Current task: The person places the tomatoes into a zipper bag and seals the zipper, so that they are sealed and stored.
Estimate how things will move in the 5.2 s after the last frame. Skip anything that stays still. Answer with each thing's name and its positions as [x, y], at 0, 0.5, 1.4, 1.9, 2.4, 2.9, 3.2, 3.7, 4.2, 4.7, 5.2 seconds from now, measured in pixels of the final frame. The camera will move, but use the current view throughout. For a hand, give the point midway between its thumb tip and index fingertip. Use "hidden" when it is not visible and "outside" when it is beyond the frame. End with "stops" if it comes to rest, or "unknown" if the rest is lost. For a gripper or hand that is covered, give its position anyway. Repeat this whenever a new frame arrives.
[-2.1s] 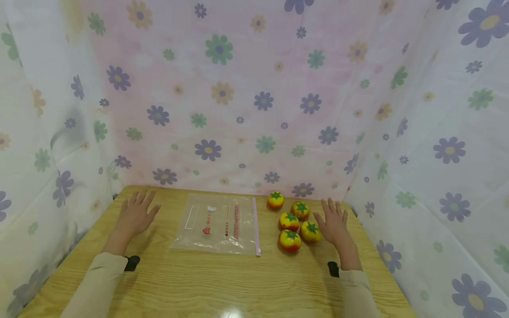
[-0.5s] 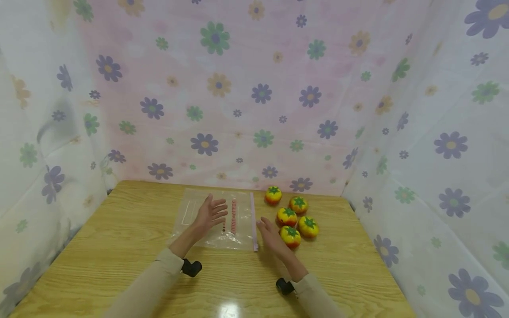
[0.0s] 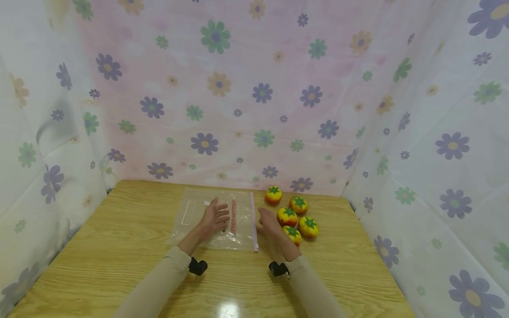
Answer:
clear zipper bag with pink seal: [216, 219] [209, 219] [204, 219] [203, 221] [203, 223] [204, 223] [204, 223] [203, 222] [204, 222] [200, 222] [221, 206]
left hand: [226, 203] [227, 207] [234, 213] [237, 218] [239, 220] [239, 223] [239, 222] [237, 222] [238, 224] [237, 219] [217, 214]

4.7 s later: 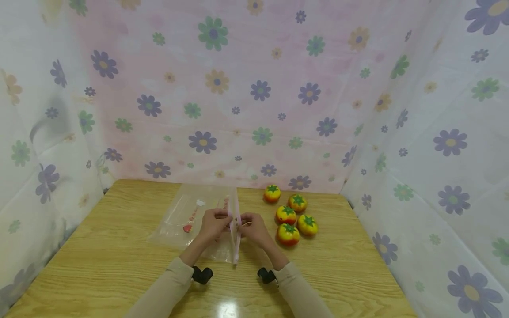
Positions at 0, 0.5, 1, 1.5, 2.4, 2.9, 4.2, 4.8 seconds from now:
clear zipper bag with pink seal: [198, 221] [220, 205] [203, 209] [199, 227] [212, 212] [218, 202] [203, 225] [200, 228]
left hand: [235, 217] [216, 213] [223, 213] [231, 216] [216, 204] [204, 201] [216, 205] [220, 213]
right hand: [241, 225] [257, 220] [251, 223] [237, 216] [251, 215] [258, 211] [247, 216] [262, 211]

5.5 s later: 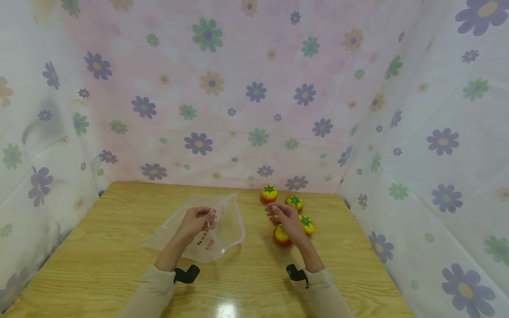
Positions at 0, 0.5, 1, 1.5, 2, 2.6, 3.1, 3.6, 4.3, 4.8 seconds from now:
yellow-red tomato: [306, 224] [306, 224] [306, 224] [306, 224] [306, 224] [304, 225] [301, 225] [300, 226] [301, 229] [298, 232]
right hand: [275, 207] [281, 206] [286, 208] [294, 208] [308, 213] [311, 226] [309, 224] [308, 226] [308, 228] [306, 232]

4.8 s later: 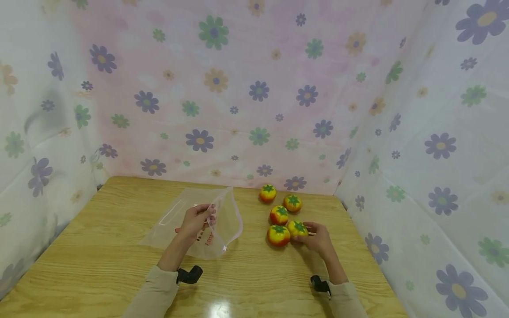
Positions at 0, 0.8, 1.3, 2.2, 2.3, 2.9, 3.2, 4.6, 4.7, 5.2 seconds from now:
yellow-red tomato: [297, 231] [301, 220] [294, 218] [272, 224] [269, 224] [253, 225] [244, 226] [233, 223] stops
right hand: [304, 231] [309, 220] [301, 219] [278, 224] [275, 224] [262, 226] [252, 227] [240, 224] stops

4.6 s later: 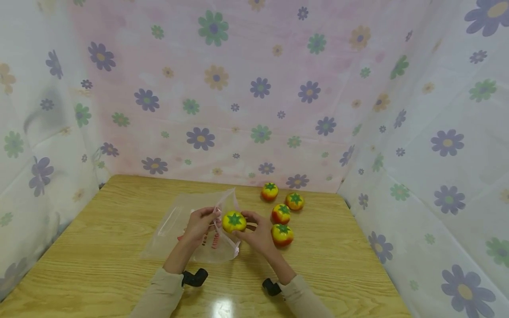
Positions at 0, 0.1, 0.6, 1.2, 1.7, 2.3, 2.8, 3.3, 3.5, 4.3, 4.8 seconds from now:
yellow-red tomato: [234, 223] [234, 222] [233, 223] [231, 224] [229, 226] [226, 225] [224, 226] [226, 231] stops
right hand: [241, 223] [241, 223] [239, 223] [237, 224] [236, 224] [232, 225] [231, 226] [238, 222] [244, 219] [264, 221] [283, 225]

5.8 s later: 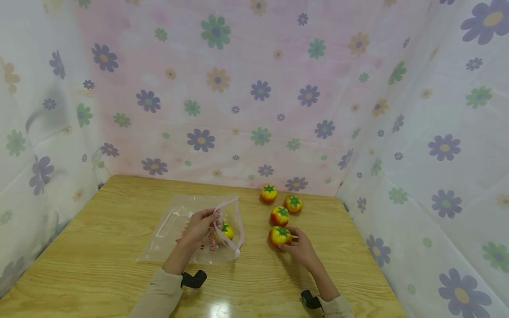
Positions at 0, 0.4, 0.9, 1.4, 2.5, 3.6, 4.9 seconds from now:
yellow-red tomato: [279, 237] [280, 237] [280, 237] [278, 237] [275, 233] [249, 244] [235, 234]
right hand: [288, 237] [288, 240] [288, 240] [285, 240] [282, 236] [257, 244] [242, 235]

